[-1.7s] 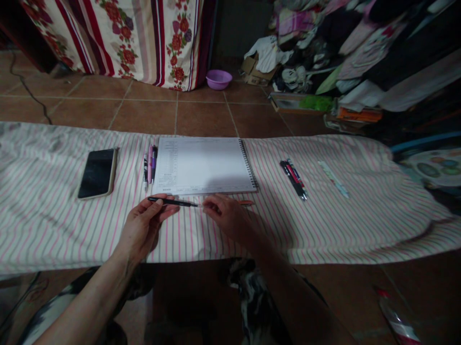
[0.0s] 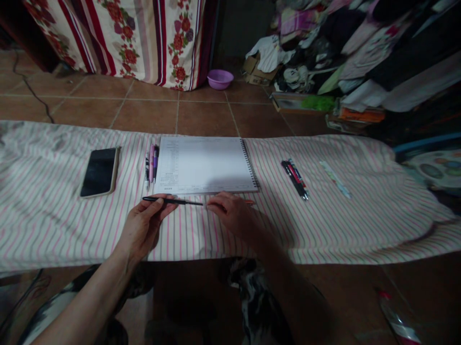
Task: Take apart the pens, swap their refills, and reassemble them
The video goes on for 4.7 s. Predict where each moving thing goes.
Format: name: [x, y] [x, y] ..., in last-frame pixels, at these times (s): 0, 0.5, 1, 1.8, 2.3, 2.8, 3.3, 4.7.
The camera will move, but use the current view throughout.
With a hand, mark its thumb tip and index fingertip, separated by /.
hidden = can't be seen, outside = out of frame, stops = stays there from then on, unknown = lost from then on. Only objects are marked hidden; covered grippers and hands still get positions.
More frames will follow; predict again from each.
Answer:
black pen barrel: [164, 200] [160, 200] [156, 201] [150, 201] stops
left hand: [164, 201]/[164, 198] [161, 201]/[161, 199] [156, 201]/[157, 201] [148, 200]/[149, 203] [151, 203]/[152, 200] stops
right hand: [210, 206]/[207, 208] [212, 205]/[208, 206] [212, 205]/[210, 206] [212, 205]/[210, 207] [213, 206]/[211, 208] [215, 202]/[212, 203] [219, 201]/[216, 200] [213, 201]/[210, 200]

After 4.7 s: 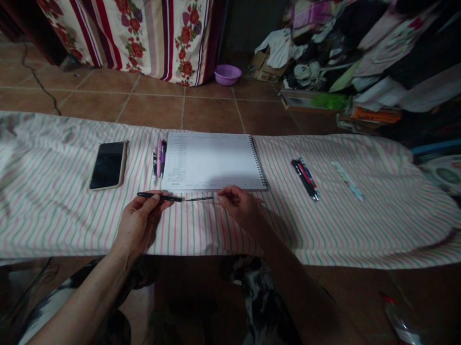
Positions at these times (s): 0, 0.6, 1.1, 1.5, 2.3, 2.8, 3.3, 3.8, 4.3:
black pen barrel: [159, 196] [165, 200] [168, 203] [171, 201] [160, 196] [172, 200] [176, 204] [178, 210] [175, 215]
left hand: [161, 196]/[160, 195] [170, 199]/[167, 197] [175, 208]/[176, 202] [181, 207]/[181, 202] [163, 197]/[161, 200] [165, 202]/[169, 196] [169, 200]/[167, 192] [179, 206]/[180, 204] [178, 216]/[181, 207]
right hand: [221, 198]/[218, 197] [213, 202]/[209, 202] [203, 211]/[196, 208] [205, 211]/[197, 209] [206, 204]/[201, 205] [185, 213]/[184, 199] [183, 211]/[182, 210] [178, 215]/[174, 208] [175, 218]/[171, 210]

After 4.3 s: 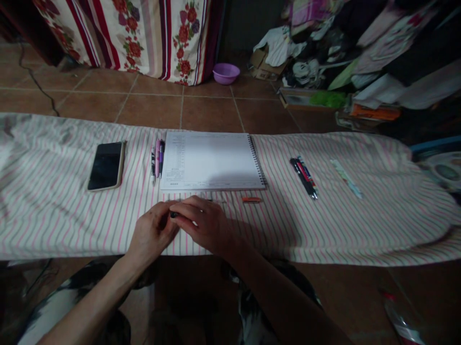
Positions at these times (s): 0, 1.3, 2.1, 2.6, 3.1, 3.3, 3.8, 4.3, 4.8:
black pen barrel: [174, 215] [172, 201] [165, 196] [163, 193] [168, 197] [166, 197] [165, 198] [171, 199] [172, 198]
thin pen refill: [218, 201] [202, 200] [201, 196] [203, 194] [200, 196] [200, 197] [202, 195] [202, 196] [206, 201]
left hand: [176, 216]/[179, 207] [175, 204]/[177, 197] [175, 198]/[174, 191] [170, 196]/[172, 190] [175, 201]/[173, 193] [175, 201]/[171, 192] [167, 193]/[168, 189] [169, 197]/[176, 191] [171, 195]/[175, 194]
right hand: [173, 218]/[169, 210] [210, 205]/[206, 202] [211, 202]/[210, 205] [212, 201]/[208, 200] stops

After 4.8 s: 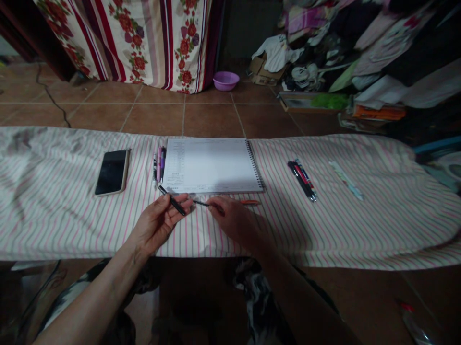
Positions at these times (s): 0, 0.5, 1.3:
black pen barrel: [172, 201] [179, 201] [204, 203]
left hand: [171, 198]/[175, 197] [178, 200]/[176, 193] [194, 208]/[192, 203]

